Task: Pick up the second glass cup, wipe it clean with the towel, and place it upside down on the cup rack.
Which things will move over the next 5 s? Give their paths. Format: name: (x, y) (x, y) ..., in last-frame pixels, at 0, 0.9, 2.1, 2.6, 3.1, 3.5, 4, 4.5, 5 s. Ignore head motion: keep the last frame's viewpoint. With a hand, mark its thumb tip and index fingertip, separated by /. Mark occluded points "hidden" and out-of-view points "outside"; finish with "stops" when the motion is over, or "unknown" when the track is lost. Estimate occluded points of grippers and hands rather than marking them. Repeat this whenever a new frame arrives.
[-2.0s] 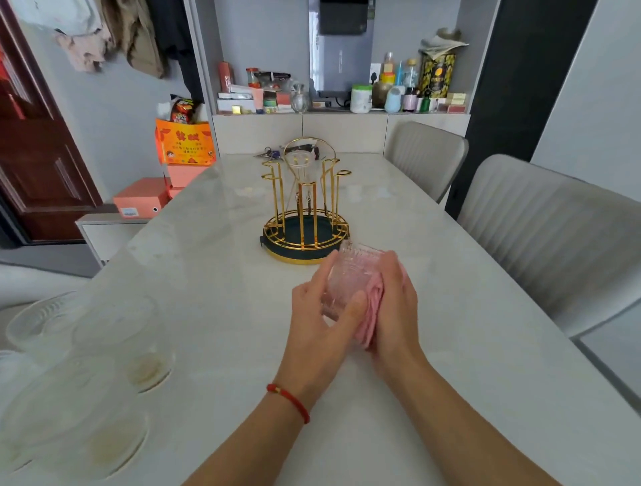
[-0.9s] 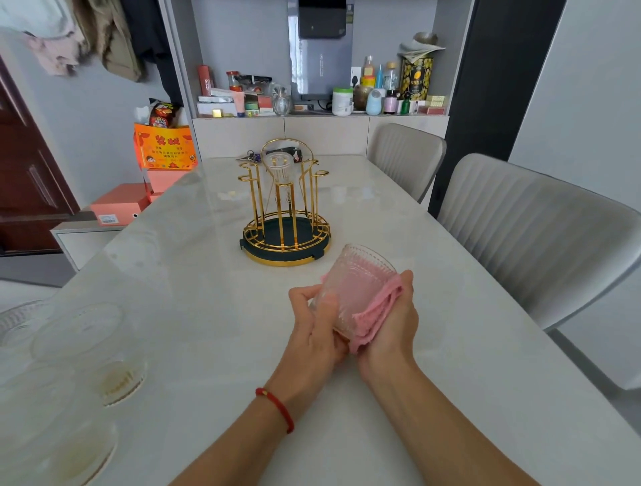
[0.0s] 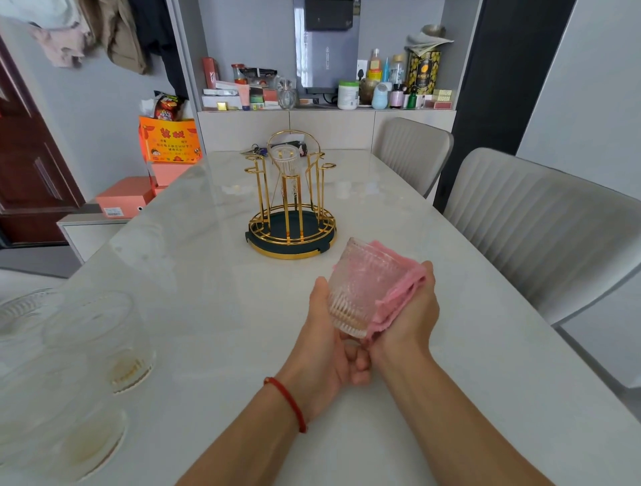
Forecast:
clear ribbed glass cup: (363, 287) (359, 284) (362, 277) (363, 282) (358, 280) (365, 288) (364, 293) (360, 298) (336, 290)
pink towel: (397, 294) (394, 304) (386, 311) (390, 311) (385, 311) (389, 312) (396, 309) (395, 310) (380, 290)
left hand: (326, 273)/(375, 318) (361, 295)/(334, 297) (331, 275)/(343, 328) (352, 286)/(342, 319) (357, 289)/(349, 323) (340, 282)/(356, 353) (331, 285)/(369, 343) (328, 282)/(365, 340) (301, 269)/(324, 294)
right hand: (418, 260)/(377, 254) (403, 276)/(370, 265) (390, 285)/(374, 279) (403, 281)/(372, 273) (388, 286)/(366, 284) (407, 282)/(364, 293) (408, 277)/(375, 283) (405, 274)/(383, 290) (405, 242)/(372, 246)

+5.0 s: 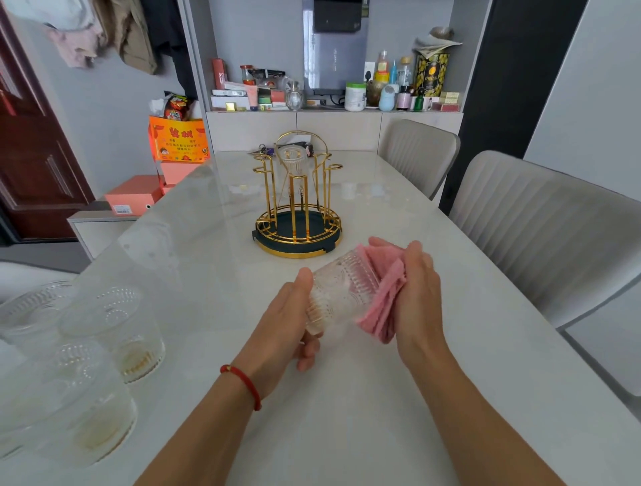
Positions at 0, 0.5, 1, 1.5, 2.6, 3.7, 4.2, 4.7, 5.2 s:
clear ribbed glass cup: (342, 289) (305, 279) (295, 291) (305, 312) (307, 315) (311, 320) (308, 335) (314, 318) (311, 319)
pink towel: (385, 290) (336, 283) (323, 314) (309, 339) (332, 338) (329, 351) (328, 368) (349, 334) (348, 337)
left hand: (307, 267)/(330, 293) (264, 255)/(280, 287) (256, 260)/(265, 289) (277, 265)/(285, 298) (268, 257)/(302, 276) (283, 278)/(310, 291) (287, 285)/(307, 310) (281, 279)/(312, 286) (268, 273)/(298, 279)
right hand: (410, 243)/(377, 246) (307, 312)/(320, 265) (325, 307)/(313, 323) (292, 338)/(278, 380) (371, 279)/(300, 313) (361, 291)/(297, 361) (338, 309)/(324, 393) (382, 261)/(303, 309) (380, 276)/(313, 309)

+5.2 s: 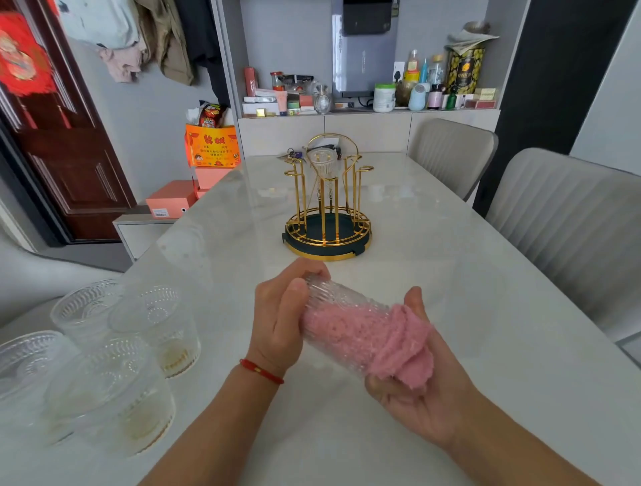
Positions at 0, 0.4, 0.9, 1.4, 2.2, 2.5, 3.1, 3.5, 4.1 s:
clear ribbed glass cup: (345, 323) (346, 323) (344, 330) (344, 322) (349, 312) (346, 319) (344, 323) (347, 316) (311, 302)
pink towel: (384, 343) (372, 354) (357, 369) (382, 352) (394, 335) (367, 364) (374, 368) (397, 335) (441, 287)
left hand: (302, 275)/(330, 282) (309, 275)/(337, 287) (324, 280)/(341, 297) (330, 277)/(352, 303) (319, 264)/(350, 272) (332, 268)/(356, 281) (322, 278)/(346, 292) (298, 266)/(327, 267) (294, 277)/(320, 283)
right hand: (417, 281)/(348, 313) (410, 286)/(322, 337) (380, 316)/(354, 412) (403, 287)/(346, 362) (432, 268)/(355, 311) (390, 300)/(334, 386) (400, 298)/(333, 369) (415, 277)/(371, 320) (510, 249)/(414, 246)

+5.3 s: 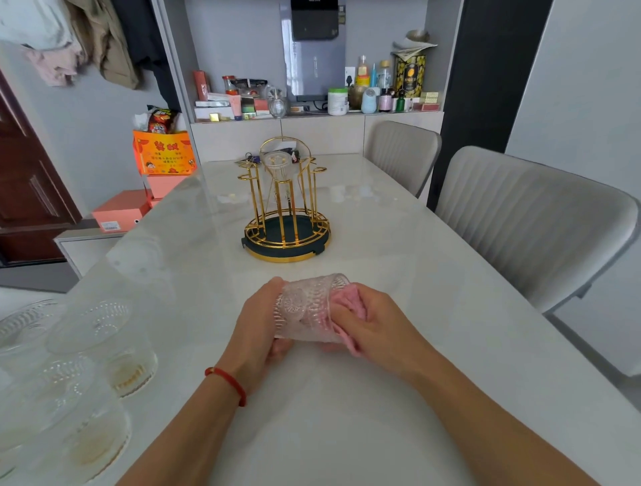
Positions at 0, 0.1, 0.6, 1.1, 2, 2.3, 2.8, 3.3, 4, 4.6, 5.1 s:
clear ribbed glass cup: (309, 309) (311, 311) (310, 309) (314, 310) (309, 316) (305, 322) (309, 310) (310, 320) (315, 306) (306, 310) (255, 283)
pink towel: (348, 311) (351, 310) (352, 313) (355, 310) (355, 309) (357, 309) (360, 305) (354, 312) (364, 302) (357, 307) (370, 284)
left hand: (283, 276)/(291, 300) (288, 284)/(289, 305) (280, 283)/(287, 306) (279, 278)/(287, 320) (279, 281)/(294, 313) (283, 277)/(303, 329) (283, 274)/(302, 324) (287, 285)/(286, 334) (283, 274)/(299, 323) (278, 272)/(294, 322) (277, 262)/(263, 253)
right hand: (331, 306)/(339, 319) (334, 302)/(340, 320) (335, 300)/(334, 321) (344, 293)/(341, 310) (345, 294)/(340, 300) (345, 288)/(343, 271) (351, 284)/(347, 272) (342, 294)/(343, 271) (355, 282)/(355, 265) (349, 288)/(353, 263) (363, 270)/(371, 253)

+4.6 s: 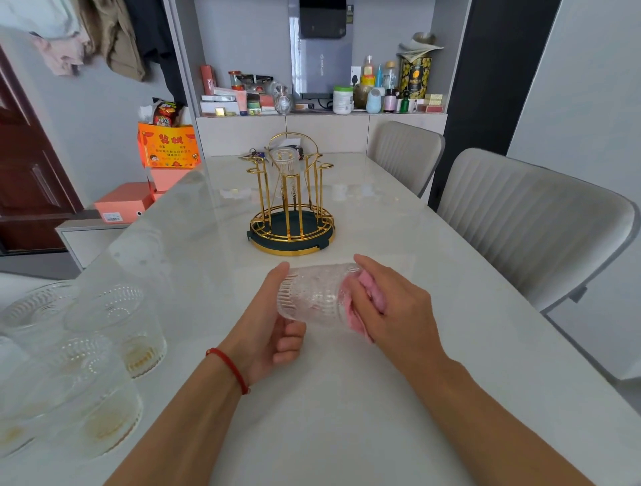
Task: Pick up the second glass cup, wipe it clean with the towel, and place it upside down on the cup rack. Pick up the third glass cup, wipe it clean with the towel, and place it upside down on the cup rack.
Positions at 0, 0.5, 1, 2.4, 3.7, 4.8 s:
clear ribbed glass cup: (319, 296) (276, 267) (279, 270) (240, 133) (256, 174) (256, 174)
pink towel: (364, 298) (376, 276) (340, 281) (332, 268) (284, 289) (306, 377)
left hand: (287, 263)/(302, 311) (289, 250)/(274, 243) (317, 282)/(290, 247) (252, 116)/(224, 126) (274, 280)/(270, 254) (284, 359)/(297, 347)
right hand: (356, 279)/(360, 255) (370, 262)/(378, 246) (344, 316)/(311, 269) (325, 251)/(317, 263) (290, 274)/(266, 270) (320, 333)/(330, 349)

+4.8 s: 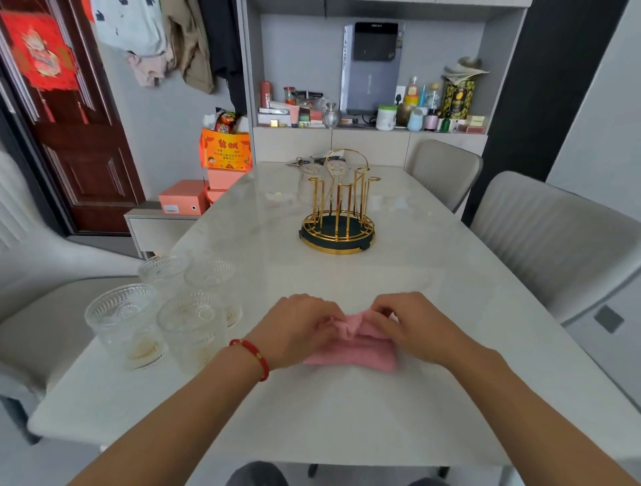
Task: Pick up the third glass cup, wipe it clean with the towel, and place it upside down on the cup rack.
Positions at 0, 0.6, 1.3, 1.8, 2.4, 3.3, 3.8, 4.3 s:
pink towel: (353, 344) (341, 339) (349, 342) (320, 310) (346, 294) (392, 282) (399, 285) (425, 290)
clear ribbed glass cup: (215, 290) (215, 290) (215, 290) (215, 290) (220, 291) (382, 251) (392, 261) (405, 277)
left hand: (337, 327)/(346, 321) (300, 343)/(316, 335) (319, 326)/(314, 317) (286, 268)/(283, 254) (240, 299)/(229, 265) (391, 255)/(365, 237) (401, 277)/(379, 247) (398, 269)/(403, 261)
right hand: (366, 312)/(372, 326) (380, 352)/(368, 341) (356, 332)/(365, 314) (325, 300)/(309, 291) (364, 278)/(352, 270) (394, 240)/(393, 233) (428, 247)/(393, 249) (439, 255)/(402, 256)

